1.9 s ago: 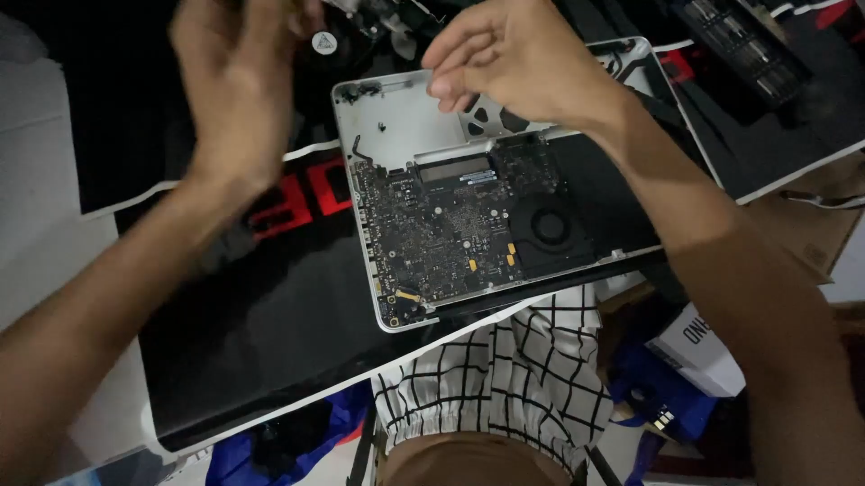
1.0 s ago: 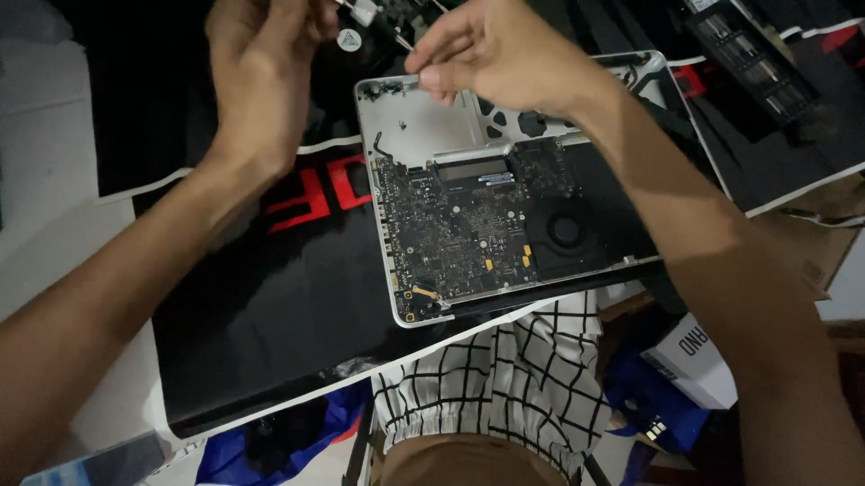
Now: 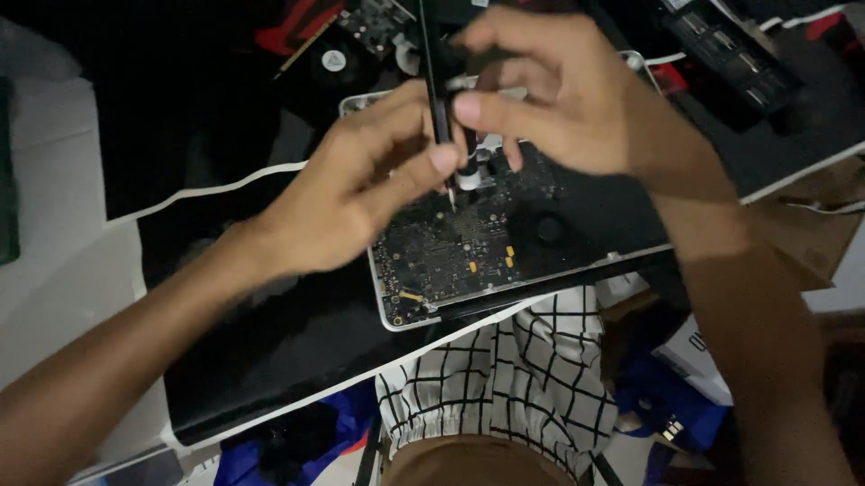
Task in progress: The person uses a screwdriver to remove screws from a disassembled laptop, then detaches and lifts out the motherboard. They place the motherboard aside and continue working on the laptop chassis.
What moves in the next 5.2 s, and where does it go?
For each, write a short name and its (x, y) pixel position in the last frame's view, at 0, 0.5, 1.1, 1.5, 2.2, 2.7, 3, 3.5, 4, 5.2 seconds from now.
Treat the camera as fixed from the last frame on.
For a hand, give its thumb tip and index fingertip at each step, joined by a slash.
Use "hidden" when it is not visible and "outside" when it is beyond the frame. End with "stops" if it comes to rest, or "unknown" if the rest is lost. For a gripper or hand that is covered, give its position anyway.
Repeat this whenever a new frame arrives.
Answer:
black and white screwdriver: (466, 135) (537, 124) (535, 131) (548, 140) (551, 164) (536, 147) (542, 161) (526, 129) (537, 131) (502, 127)
thin black screwdriver: (435, 88) (332, 102) (352, 122) (366, 114) (398, 120) (447, 159) hidden hidden hidden (432, 158)
left hand: (455, 157)/(459, 170) (372, 190)/(350, 183) (390, 209)/(369, 194) (392, 208)/(372, 194) (397, 210)/(387, 156) (389, 173)/(393, 174) (513, 219)/(520, 177) (534, 211)/(499, 185) (544, 211)/(524, 182) (539, 195)/(484, 175)
right hand: (458, 114)/(440, 88) (542, 119)/(540, 47) (542, 134)/(539, 70) (542, 136)/(551, 84) (545, 213)/(496, 151) (512, 181)/(506, 138) (587, 174)/(518, 180) (523, 139)/(518, 117) (524, 152)/(521, 146) (501, 221)/(513, 206)

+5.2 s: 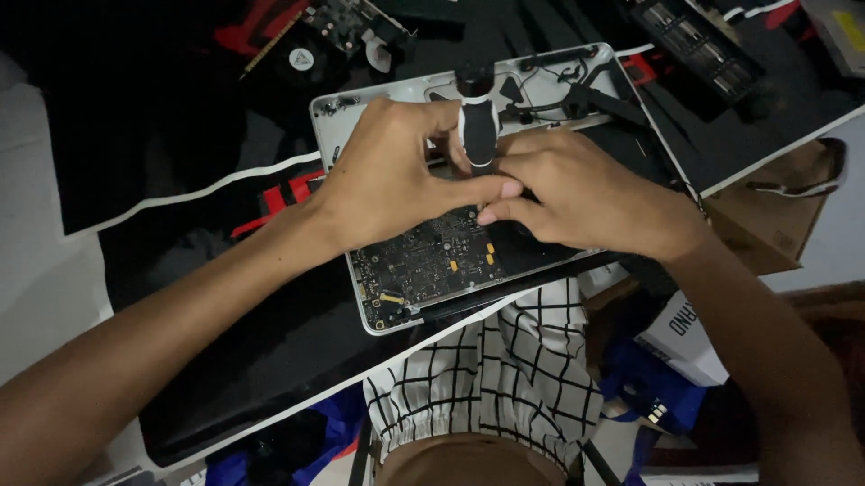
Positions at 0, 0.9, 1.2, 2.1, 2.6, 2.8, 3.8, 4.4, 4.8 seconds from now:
black and white screwdriver: (477, 124) (328, 198) (337, 203) (335, 206) (229, 154) (197, 145) (223, 146) (402, 146) (515, 184)
left hand: (518, 192)/(461, 174) (402, 217)/(390, 205) (401, 224)/(395, 219) (402, 226)/(391, 232) (310, 151)/(310, 153) (269, 136)/(283, 150) (304, 160)/(314, 154) (353, 210)/(366, 197) (338, 190)/(337, 141)
right hand: (481, 219)/(493, 204) (488, 212)/(491, 210) (488, 211)/(496, 211) (489, 209)/(499, 209) (463, 141)/(467, 137) (411, 94)/(411, 97) (365, 26)/(337, 43) (395, 175)/(364, 57) (526, 194)/(507, 111)

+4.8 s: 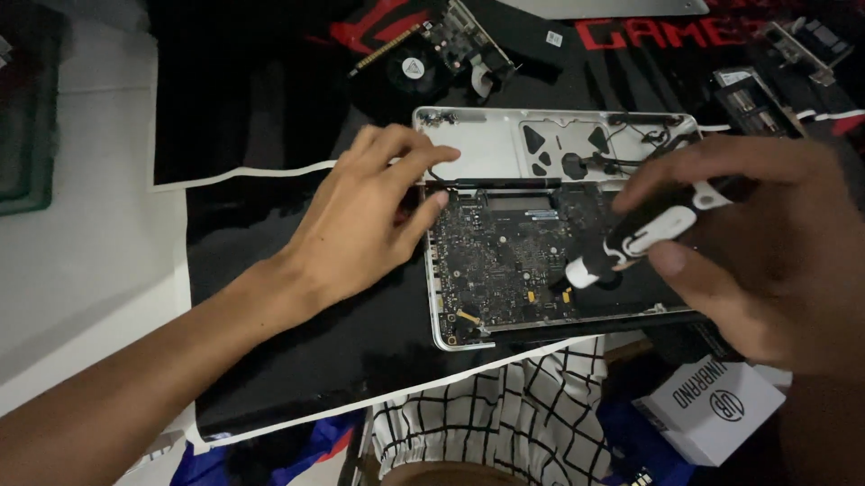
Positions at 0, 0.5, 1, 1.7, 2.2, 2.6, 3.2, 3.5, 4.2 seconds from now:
black and white screwdriver: (653, 231) (701, 195) (827, 147) (780, 162) (688, 170) (613, 164) (654, 147) (665, 146) (627, 157)
thin black screwdriver: (497, 182) (498, 183) (477, 166) (479, 154) (485, 164) (489, 169) stops
left hand: (442, 198)/(454, 152) (442, 188)/(455, 169) (422, 143)/(427, 130) (420, 142)/(421, 123) (427, 152)/(432, 136) (434, 165)/(442, 147) (443, 180)/(453, 160) stops
right hand: (664, 243)/(662, 162) (699, 210)/(731, 124) (825, 141)/outside (771, 174)/(837, 106) (674, 186)/(665, 154) (608, 187)/(636, 113) (646, 168)/(683, 92) (659, 164)/(694, 91) (630, 173)/(646, 103)

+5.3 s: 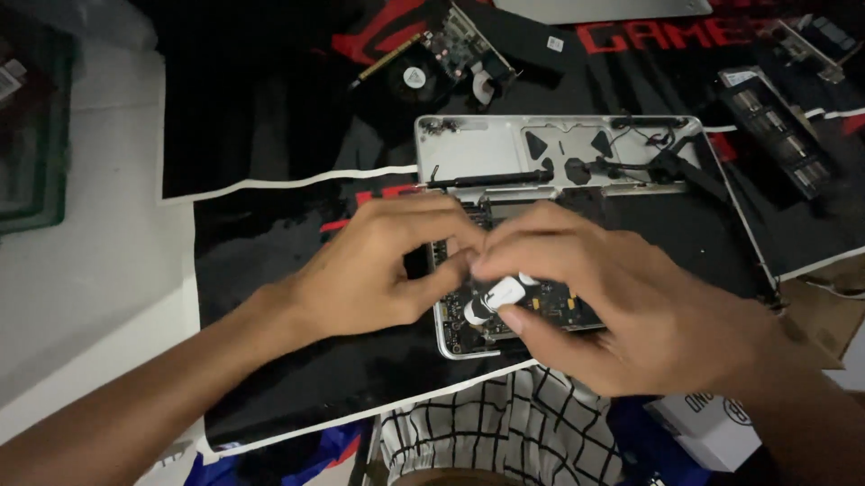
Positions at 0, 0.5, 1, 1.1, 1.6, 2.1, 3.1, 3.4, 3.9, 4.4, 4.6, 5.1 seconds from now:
black and white screwdriver: (504, 294) (630, 158) (601, 122) (596, 128) (617, 107) (600, 124) (579, 134) stops
thin black screwdriver: (489, 180) (489, 180) (493, 180) (496, 181) (480, 167) (493, 133) (571, 203) (508, 266) (494, 269) (479, 282) (474, 293) (485, 283)
left hand: (475, 260)/(491, 261) (421, 174)/(433, 143) (425, 196)/(430, 180) (425, 190)/(431, 182) (413, 145)/(415, 145) (399, 115)/(401, 114) (497, 299)/(521, 242) (484, 339)/(503, 309) (467, 334)/(492, 301) (477, 338)/(485, 317) (465, 335)/(469, 313) (482, 329)/(455, 309)
right hand: (507, 323)/(484, 266) (614, 179)/(639, 106) (614, 142)/(610, 115) (602, 143)/(597, 123) (612, 119)/(620, 94) (590, 138)/(591, 116) (554, 204)/(555, 168) (490, 274)/(478, 227) (473, 283)/(462, 244) (530, 298)/(496, 283) (575, 256)/(487, 283) (480, 355)/(476, 253)

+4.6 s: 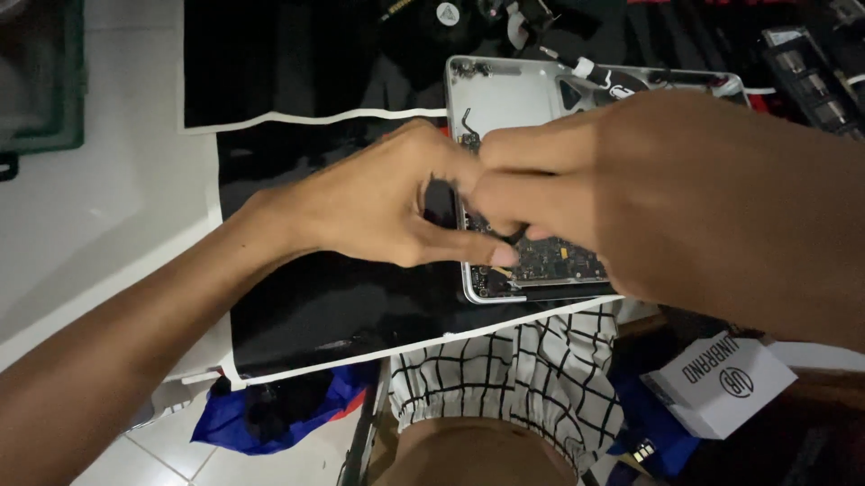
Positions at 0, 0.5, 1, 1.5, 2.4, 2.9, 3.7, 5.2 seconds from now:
thin black screwdriver: (514, 234) (526, 223) (524, 233) (512, 103) (476, 43) (575, 226) (564, 236) (530, 240)
left hand: (508, 270)/(511, 251) (524, 266)/(498, 246) (525, 269)/(524, 258) (526, 190)/(518, 163) (498, 111)/(505, 70) (532, 307)/(529, 261) (518, 305)/(507, 265) (526, 299)/(479, 260)
right hand: (620, 199)/(526, 225) (516, 296)/(519, 192) (640, 195)/(514, 213) (563, 215)/(577, 191) (553, 80)/(518, 83) (547, 268)/(544, 207) (515, 284)/(525, 234) (531, 263)/(539, 239)

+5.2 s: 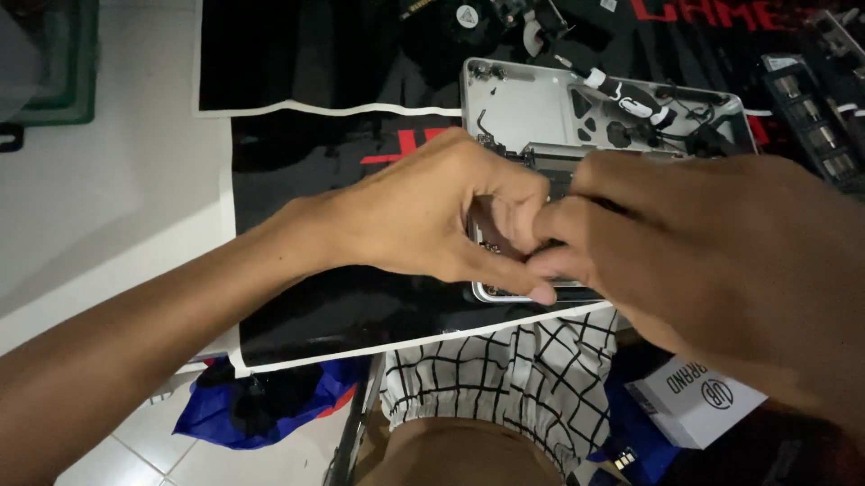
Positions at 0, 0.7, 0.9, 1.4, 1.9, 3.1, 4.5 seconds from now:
thin black screwdriver: (554, 243) (587, 198) (559, 116) (496, 24) (444, 39) hidden hidden
left hand: (547, 300)/(503, 260) (537, 275)/(559, 239) (563, 199)/(582, 150) (535, 95)/(542, 42) (460, 70)/(438, 56) (487, 154)/(490, 140) (491, 159)/(500, 132)
right hand: (554, 266)/(563, 243) (629, 231)/(602, 137) (570, 272)/(568, 186) (558, 137)/(544, 151) (513, 72)/(501, 65) (675, 195)/(659, 175) (680, 193)/(659, 176)

